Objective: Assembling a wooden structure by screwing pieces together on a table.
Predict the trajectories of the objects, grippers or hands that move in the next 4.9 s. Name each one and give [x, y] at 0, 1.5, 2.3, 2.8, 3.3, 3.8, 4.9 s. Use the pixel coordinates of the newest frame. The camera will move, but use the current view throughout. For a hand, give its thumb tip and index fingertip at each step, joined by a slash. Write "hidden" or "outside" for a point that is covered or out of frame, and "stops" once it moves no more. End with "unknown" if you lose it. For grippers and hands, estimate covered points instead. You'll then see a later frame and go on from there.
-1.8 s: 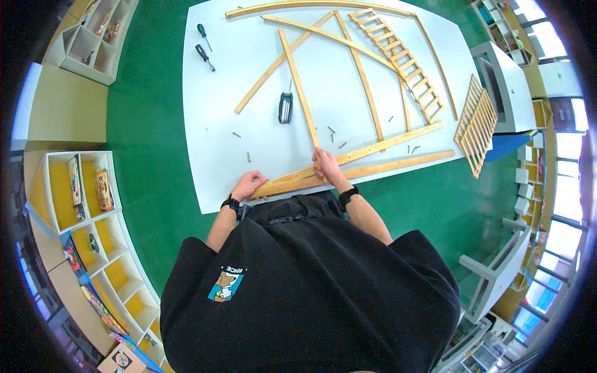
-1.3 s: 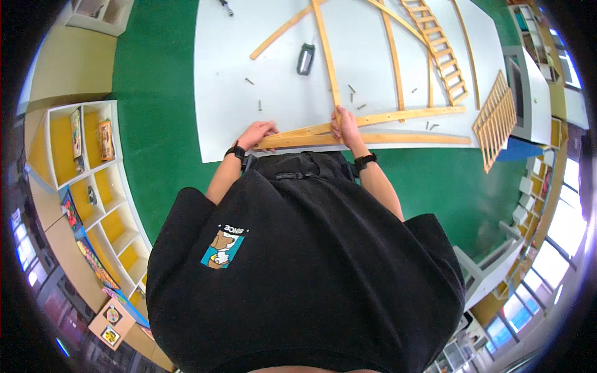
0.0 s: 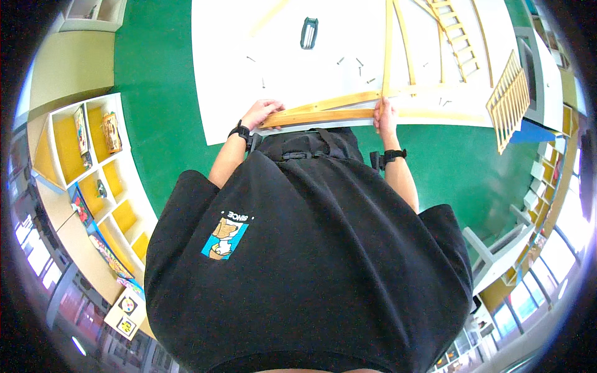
straight wooden slat: [388, 42] [388, 45] [388, 50] [386, 47] [373, 45] [336, 47] [348, 59]
hinged pair of long curved wooden rails: [359, 101] [353, 101] [359, 101] [353, 102] [353, 102] [347, 98] [379, 109]
left hand: [279, 99]/[283, 106] [264, 88]/[283, 107] [280, 106]/[281, 111] [284, 105]/[286, 110] [286, 112]/[284, 115] [284, 116]/[277, 121] [283, 115]/[278, 107]
right hand: [385, 95]/[377, 105] [385, 93]/[377, 104] [379, 96]/[373, 106] [381, 94]/[374, 104] [379, 93]/[373, 106] [351, 88]/[352, 87] [355, 109]/[357, 108]

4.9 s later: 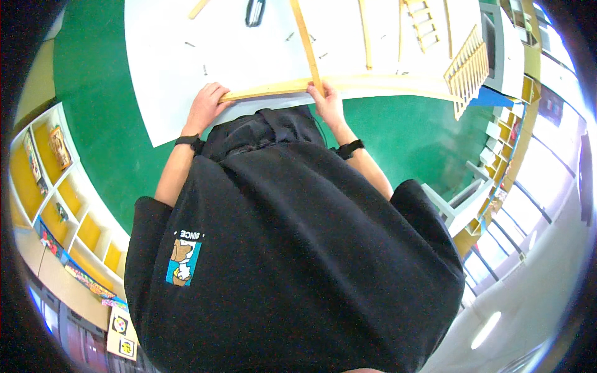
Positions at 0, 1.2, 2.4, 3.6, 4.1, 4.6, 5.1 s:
straight wooden slat: [303, 33] [280, 20] [183, 20] outside outside [219, 11] [225, 19]
hinged pair of long curved wooden rails: [336, 84] [328, 81] [351, 80] [364, 51] [356, 41] [346, 63] [346, 55]
left hand: [233, 98]/[227, 89] [242, 102]/[233, 92] [244, 107]/[234, 100] [252, 89]/[235, 93] [251, 88]/[234, 93] [250, 90]/[236, 92] [249, 93]/[238, 99]
right hand: [310, 85]/[311, 83] [276, 59]/[270, 57] [254, 81]/[256, 73] [245, 40]/[252, 34] [235, 28]/[244, 27] [226, 53]/[239, 45] [231, 63]/[250, 71]

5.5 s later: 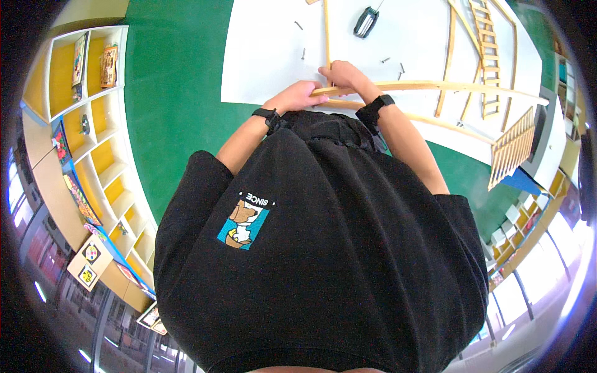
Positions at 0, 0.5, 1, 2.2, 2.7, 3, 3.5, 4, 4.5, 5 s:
straight wooden slat: [326, 21] [325, 17] outside [456, 41] [340, 28] [347, 31] [339, 36] [331, 31] stops
hinged pair of long curved wooden rails: [429, 85] [428, 65] [439, 85] [451, 83] [443, 113] [437, 121] [439, 111] [443, 124] [444, 129] [442, 135]
metal screw: [385, 60] [385, 60] [385, 60] [385, 60] [385, 60] [385, 60] [385, 60] [385, 60] [388, 68] [390, 76]
left hand: [329, 96]/[323, 93] [334, 96]/[328, 92] [336, 97]/[327, 97] [336, 97]/[326, 92] [336, 114]/[328, 107] [337, 118]/[330, 99] [336, 115]/[342, 96] [338, 114]/[342, 98] [337, 109]/[337, 100] [328, 111]/[335, 100]
right hand: [320, 69]/[332, 79] [318, 58]/[333, 69] [362, 62]/[363, 75] [423, 70]/[412, 69] [338, 68]/[332, 77] [340, 74]/[333, 82] [335, 74]/[330, 83] [335, 75]/[329, 86] [367, 61]/[371, 68] [379, 79]/[377, 85]

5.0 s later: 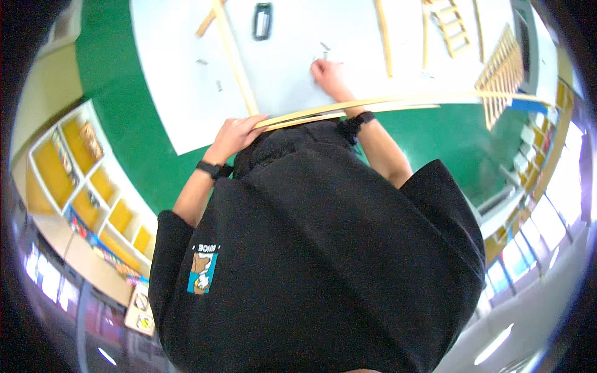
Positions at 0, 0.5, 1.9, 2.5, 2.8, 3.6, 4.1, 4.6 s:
straight wooden slat: [231, 51] [222, 30] [233, 40] [232, 43] [233, 47] [223, 48] [242, 56] [244, 56]
hinged pair of long curved wooden rails: [396, 99] [406, 91] [370, 40] [376, 66] [368, 84] stops
metal screw: [313, 61] [319, 97] [292, 58] [283, 75] [287, 83] stops
left hand: [265, 126]/[267, 112] [263, 126]/[263, 117] [270, 103]/[264, 102] [257, 97]/[262, 97] [257, 96]/[263, 91] [242, 80]/[238, 73] [256, 90]/[252, 93] [260, 95]/[253, 75]
right hand: [311, 64]/[313, 69] [321, 100]/[324, 100] [302, 57]/[307, 57] [291, 74]/[298, 75] [294, 84]/[300, 83] [291, 87]/[297, 86] [291, 86]/[297, 85] [293, 82]/[300, 81]

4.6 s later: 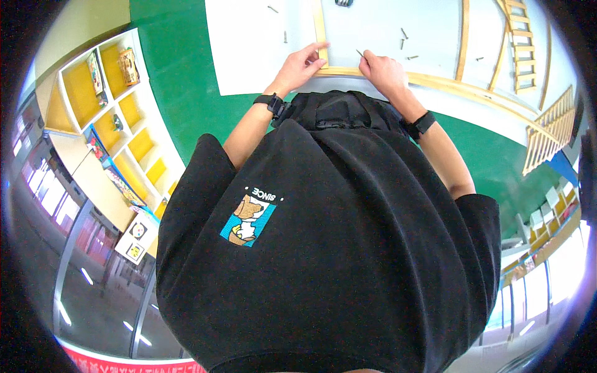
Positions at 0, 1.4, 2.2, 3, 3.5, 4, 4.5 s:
straight wooden slat: [319, 17] [333, 13] outside outside outside outside outside
hinged pair of long curved wooden rails: [434, 81] [433, 56] [432, 25] [452, 36] [455, 55] [446, 65] [451, 61]
metal screw: [359, 53] [364, 37] hidden [360, 22] [368, 36] [364, 36] [359, 33]
left hand: [326, 59]/[324, 38] [341, 69]/[338, 62] [322, 55]/[329, 45] [313, 25]/[324, 31] [330, 32]/[332, 33] [338, 30]/[333, 28] [335, 31]/[328, 37]
right hand: [363, 57]/[369, 59] [366, 40]/[372, 44] [353, 30]/[358, 30] [362, 27]/[369, 29] [368, 41]/[376, 44] [366, 40]/[372, 45] [362, 40]/[369, 45]

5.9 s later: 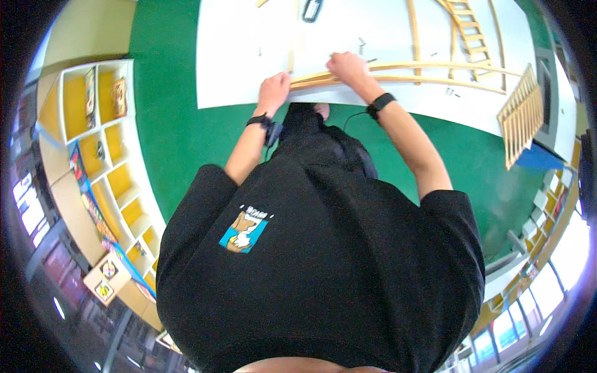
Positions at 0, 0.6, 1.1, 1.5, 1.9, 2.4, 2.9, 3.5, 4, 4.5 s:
hinged pair of long curved wooden rails: [396, 66] [395, 76] [390, 79] [392, 78] [395, 76] [390, 46] [371, 34] [345, 25] [332, 29] [316, 40]
metal screw: hidden hidden hidden [360, 74] [362, 72] [354, 48] [354, 52] [300, 111] [279, 97] [292, 81]
left hand: [288, 71]/[286, 76] [287, 76]/[283, 79] [291, 95]/[290, 85] [289, 95]/[289, 84] [289, 94]/[290, 81] [298, 84]/[296, 76] [297, 88]/[292, 81] [294, 74]/[287, 77] [284, 73]/[281, 75] [287, 73]/[285, 75]
right hand: [331, 60]/[336, 62] [329, 68]/[333, 68] [364, 80]/[358, 86] [359, 74]/[350, 79] [360, 73]/[351, 78] [359, 47]/[353, 54] [372, 44]/[362, 46] [307, 112]/[307, 107] [285, 100]/[289, 96] [295, 82]/[291, 90]

